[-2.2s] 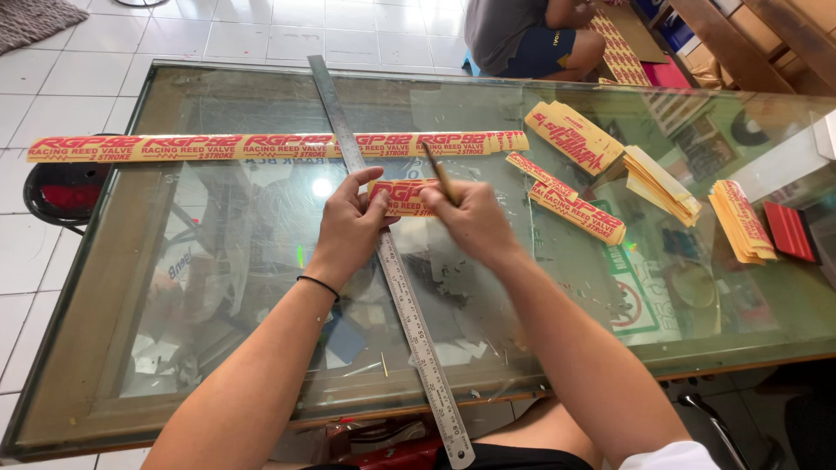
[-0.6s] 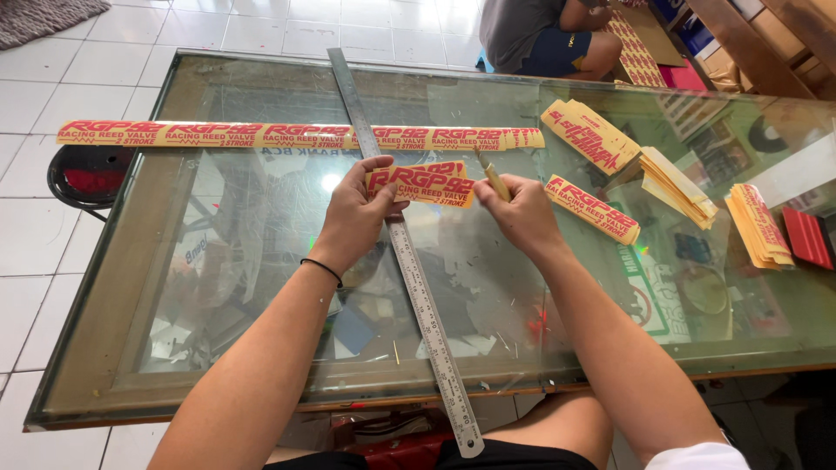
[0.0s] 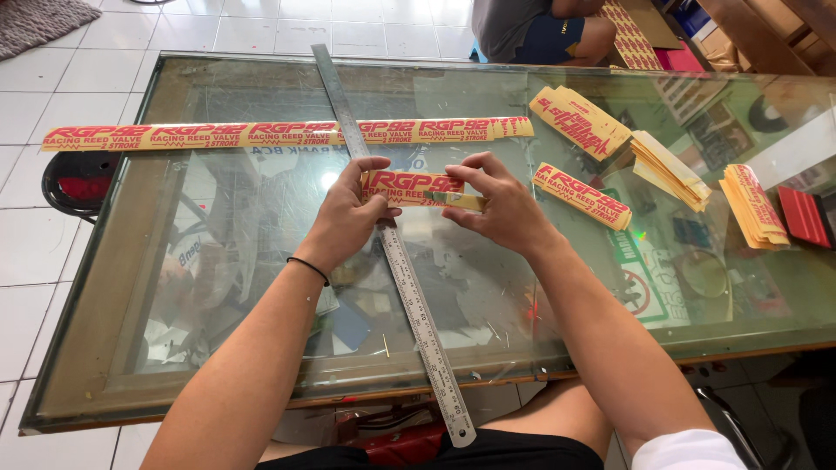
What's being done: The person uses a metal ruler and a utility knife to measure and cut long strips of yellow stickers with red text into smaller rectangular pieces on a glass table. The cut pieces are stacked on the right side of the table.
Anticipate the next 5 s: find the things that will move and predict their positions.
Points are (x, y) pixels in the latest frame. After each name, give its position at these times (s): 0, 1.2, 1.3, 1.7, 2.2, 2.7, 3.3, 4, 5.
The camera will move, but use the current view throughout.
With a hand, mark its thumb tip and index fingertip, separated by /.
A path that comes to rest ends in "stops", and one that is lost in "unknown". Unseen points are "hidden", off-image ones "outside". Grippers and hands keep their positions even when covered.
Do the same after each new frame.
long metal ruler: (391, 240) (391, 240) (391, 240) (394, 241) (419, 224) (423, 231) (407, 235) (411, 230) (410, 219)
yellow utility knife: (464, 201) (599, 211) (595, 204) (397, 274) (426, 238) (427, 243) (453, 222) (457, 216) (477, 201)
small bunch of yellow stickers: (413, 189) (577, 195) (576, 194) (582, 199) stops
yellow sticker strip with red text: hidden hidden hidden (283, 137) (258, 190) (232, 252) (235, 250) (264, 244) (273, 240)
left hand: (383, 200)/(385, 161) (502, 210)/(523, 162) (460, 181)/(476, 140) (341, 161)/(328, 136) (334, 201)/(325, 177) (332, 240)/(326, 207) (354, 225)/(349, 204) (412, 244)/(406, 203) (414, 243)/(407, 203)
right hand: (448, 213)/(447, 169) (579, 217)/(601, 183) (575, 212)/(595, 177) (396, 287)/(417, 262) (418, 251)/(436, 238) (423, 254)/(437, 241) (449, 234)/(458, 212) (464, 225)/(458, 205) (460, 213)/(474, 202)

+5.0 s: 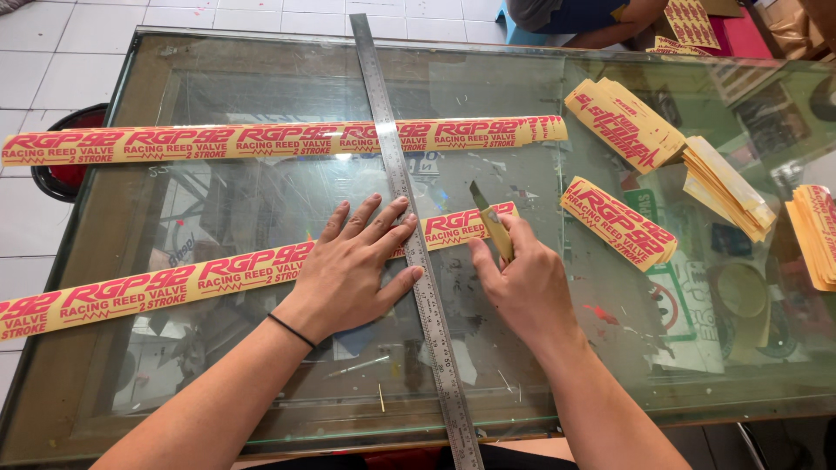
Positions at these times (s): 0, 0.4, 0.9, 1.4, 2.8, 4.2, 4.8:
long metal ruler: (415, 244) (413, 244) (414, 244) (415, 247) (415, 246) (409, 263) (388, 261)
yellow utility knife: (495, 227) (504, 219) (501, 214) (487, 214) (458, 280) (454, 245) (448, 242)
left hand: (418, 274)/(413, 223) (419, 278)/(412, 222) (419, 278)/(413, 222) (422, 280)/(415, 224) (421, 274)/(414, 227) (402, 272)/(386, 224) (396, 295)/(384, 234)
right hand: (473, 242)/(491, 225) (496, 231)/(503, 207) (500, 235)/(501, 213) (490, 234)/(487, 215) (460, 310)/(468, 272) (450, 270)/(459, 252) (449, 264)/(453, 242)

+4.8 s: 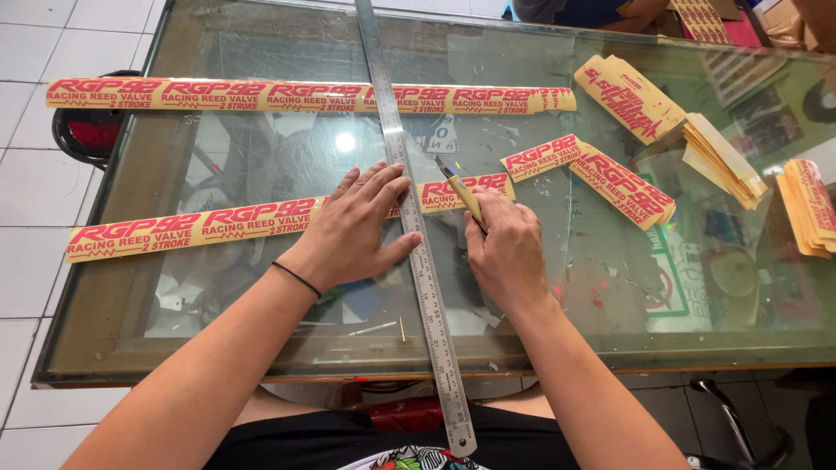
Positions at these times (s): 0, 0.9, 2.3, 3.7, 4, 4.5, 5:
yellow utility knife: (465, 196) (463, 199) (454, 209) (442, 244) (455, 196) (425, 233) (421, 240)
yellow sticker strip with red text: (295, 217) (295, 217) (241, 223) (241, 223) (241, 223) (241, 223) (307, 209)
yellow RGP sticker piece: hidden hidden hidden (469, 196) (471, 191) (496, 169) (496, 169)
left hand: (416, 240)/(407, 184) (419, 242)/(411, 193) (420, 240)/(412, 195) (421, 239)/(412, 194) (420, 239)/(412, 193) (324, 153)/(324, 154) (344, 229)/(344, 210)
right hand: (466, 216)/(469, 197) (463, 219)/(467, 200) (458, 227)/(453, 198) (450, 282)/(443, 248) (455, 218)/(455, 193) (396, 265)/(432, 238) (406, 267)/(432, 239)

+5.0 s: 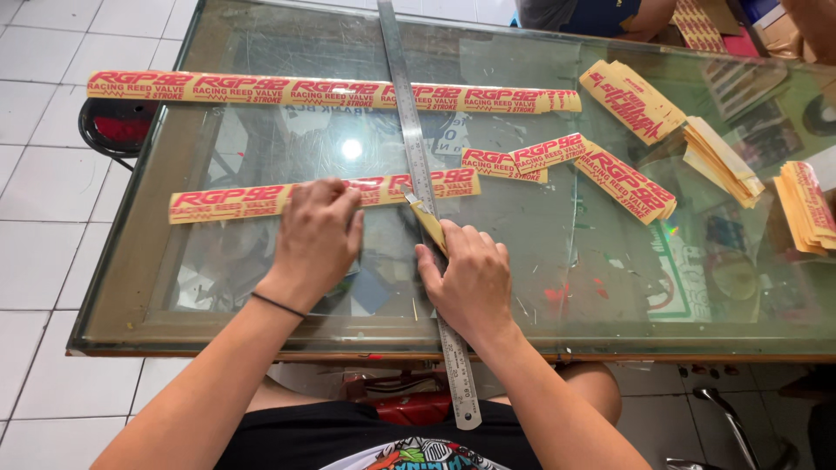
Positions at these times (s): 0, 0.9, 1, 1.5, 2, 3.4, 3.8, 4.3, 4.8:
yellow utility knife: (432, 227) (462, 180) (461, 179) (461, 186) (460, 185) (436, 202) (444, 224) (460, 170) (428, 233)
yellow sticker strip with red text: (325, 196) (369, 193) (368, 192) (370, 191) (370, 192) (321, 194) (321, 194) (321, 194) (334, 195)
yellow RGP sticker piece: hidden hidden hidden hidden hidden (472, 176) (472, 176) (478, 179) (536, 151)
left hand: (359, 215)/(359, 198) (418, 232)/(410, 174) (420, 231)/(411, 177) (428, 231)/(419, 173) (427, 231)/(420, 174) (428, 230)/(419, 186) (427, 230)/(420, 190) (429, 227)/(419, 189) (340, 147)/(333, 125)
right hand: (418, 252)/(442, 227) (460, 200)/(467, 184) (459, 201)/(467, 184) (458, 202)/(462, 187) (456, 203)/(462, 188) (431, 226)/(435, 197) (446, 264)/(447, 223) (462, 195)/(467, 171) (406, 267)/(434, 239)

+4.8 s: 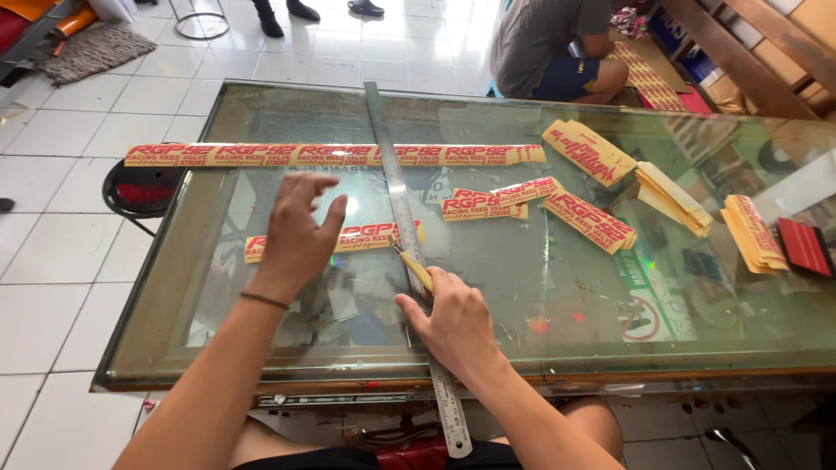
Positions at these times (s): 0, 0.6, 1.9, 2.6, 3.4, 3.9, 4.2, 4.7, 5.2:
yellow utility knife: (419, 270) (413, 277) (444, 237) (443, 237) (454, 224) (420, 235) (417, 243) (431, 270) (451, 271)
yellow sticker strip with red text: (337, 240) (392, 235) (409, 235) (409, 235) (370, 239) stops
left hand: (342, 199)/(336, 181) (356, 254)/(366, 245) (411, 272)/(403, 226) (413, 272)/(405, 225) (412, 272)/(403, 225) (411, 271)/(404, 234) (411, 271)/(405, 235) (412, 271)/(405, 235) (373, 212)/(355, 184)
right hand: (401, 301)/(425, 275) (409, 302)/(424, 279) (446, 255)/(444, 236) (446, 256)/(445, 237) (444, 238)/(448, 215) (431, 256)/(421, 233) (424, 266)/(416, 243) (443, 311)/(435, 271) (461, 287)/(466, 260)

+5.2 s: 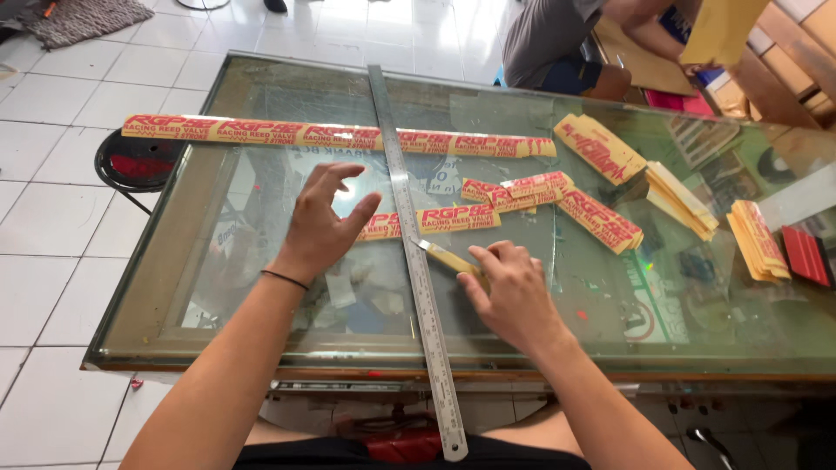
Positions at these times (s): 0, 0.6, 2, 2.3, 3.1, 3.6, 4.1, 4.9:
yellow sticker strip with red text: (372, 228) (369, 230) (396, 201) (445, 208) (433, 164) (428, 166) (417, 160) (430, 176)
yellow RGP sticker piece: (537, 184) (537, 184) (537, 184) (537, 184) (532, 185) (522, 200) (491, 201) (447, 181)
yellow RGP sticker piece: (498, 196) (498, 196) (498, 196) (498, 196) (498, 196) (498, 196) (486, 199) (449, 178)
yellow RGP sticker piece: (526, 197) (526, 197) (526, 197) (526, 197) (526, 197) (514, 204) (489, 201) (449, 179)
yellow RGP sticker piece: (458, 218) (457, 225) (454, 220) (459, 210) (437, 167) (434, 174) (422, 167) (432, 178)
left hand: (380, 199)/(362, 169) (365, 235)/(353, 225) (389, 217)/(387, 197) (427, 212)/(451, 205) (418, 175)/(425, 154) (416, 177)/(413, 145) (399, 170)/(396, 132) (418, 182)/(423, 145)
right hand: (465, 279)/(470, 253) (464, 238)/(465, 222) (471, 228)/(455, 205) (470, 218)/(465, 189) (541, 197)/(547, 163) (514, 212)/(514, 194) (489, 217)/(489, 191) (450, 193)/(445, 170)

